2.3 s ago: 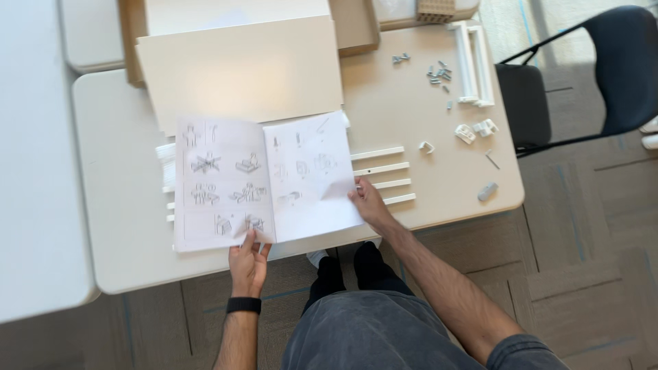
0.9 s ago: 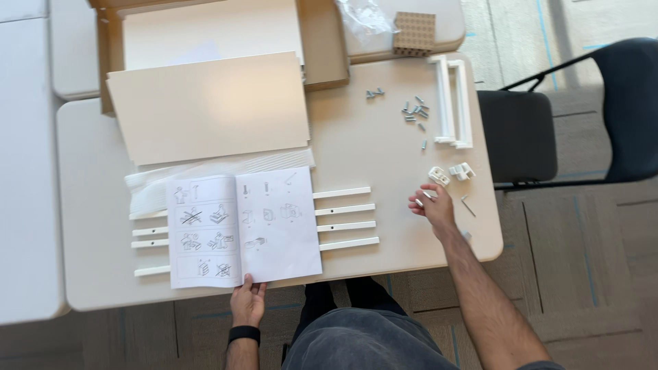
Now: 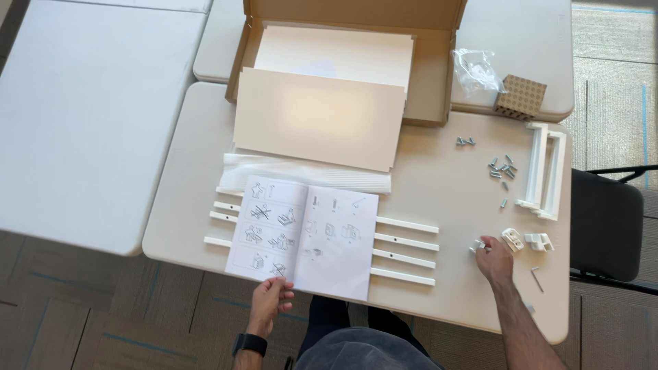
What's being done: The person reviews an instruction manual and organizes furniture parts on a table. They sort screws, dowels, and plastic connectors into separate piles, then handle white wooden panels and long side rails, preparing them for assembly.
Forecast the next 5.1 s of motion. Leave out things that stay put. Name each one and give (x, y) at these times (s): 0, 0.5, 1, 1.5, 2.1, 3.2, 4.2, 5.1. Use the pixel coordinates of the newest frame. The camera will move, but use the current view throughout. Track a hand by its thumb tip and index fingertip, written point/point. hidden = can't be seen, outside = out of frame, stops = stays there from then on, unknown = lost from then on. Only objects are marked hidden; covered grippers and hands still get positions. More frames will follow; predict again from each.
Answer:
instruction manual: (302, 237) (306, 237) (306, 237) (306, 237) (306, 237) (300, 235) (272, 223) (269, 218)
white shelf panel: (319, 119) (319, 119) (326, 123) (339, 96) (336, 99) (338, 92) stops
translucent packing sheet: (307, 173) (307, 173) (307, 173) (319, 145) stops
left hand: (283, 280)/(287, 283) (231, 146)/(226, 143) (252, 124)/(247, 126) (255, 95)/(252, 96) (254, 105)/(247, 100) (249, 241)/(235, 234) (300, 273)/(305, 259) (315, 257)/(317, 251)
right hand: (483, 247)/(478, 239) (404, 177)/(414, 170) (395, 149)/(401, 152) (423, 122)/(424, 127) (411, 120)/(421, 113) (361, 250)/(381, 236) (318, 276)/(337, 251) (293, 267)/(320, 246)

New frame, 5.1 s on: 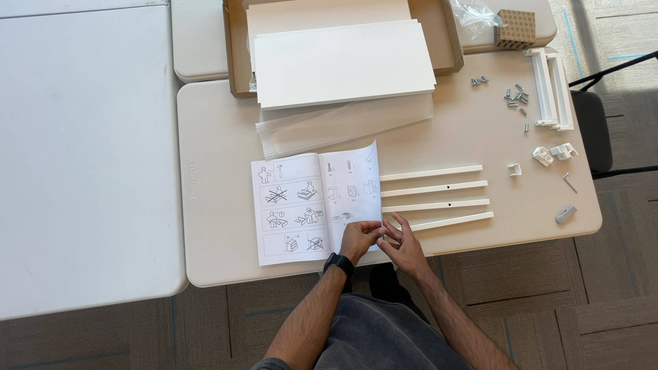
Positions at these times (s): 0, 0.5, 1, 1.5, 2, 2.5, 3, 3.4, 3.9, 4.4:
instruction manual: (325, 206) (326, 206) (340, 206) (343, 206) (342, 205) (323, 207) (239, 208) (181, 215) (174, 216) (190, 211)
left hand: (387, 228)/(382, 223) (374, 225)/(371, 225) (276, 250)/(270, 250) (286, 251)/(278, 248) (283, 244)/(278, 240) (271, 243)/(271, 241) (201, 265)/(199, 263) (171, 283)/(170, 282) (246, 234)/(229, 215) (252, 230)/(247, 202)
right hand: (379, 243)/(393, 215) (396, 233)/(400, 214) (414, 225)/(417, 212) (332, 219)/(338, 197) (322, 227)/(331, 198) (376, 213)/(384, 192) (399, 223)/(405, 206) (397, 219)/(401, 198) (394, 220)/(399, 195) (392, 229)/(399, 203)

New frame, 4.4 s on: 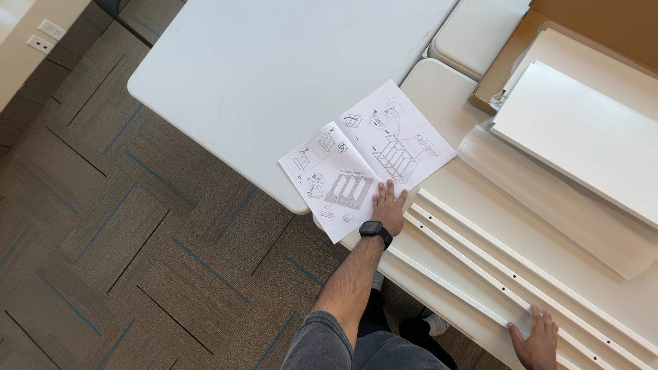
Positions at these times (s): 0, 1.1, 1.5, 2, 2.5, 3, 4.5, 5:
left hand: (391, 215)/(404, 190) (411, 266)/(417, 270) (410, 268)/(418, 269) (411, 270)/(421, 265) (415, 271)/(421, 264) stops
right hand: (510, 320)/(534, 303) (530, 347)/(531, 341) (529, 348)/(531, 341) (525, 346)/(529, 341) stops

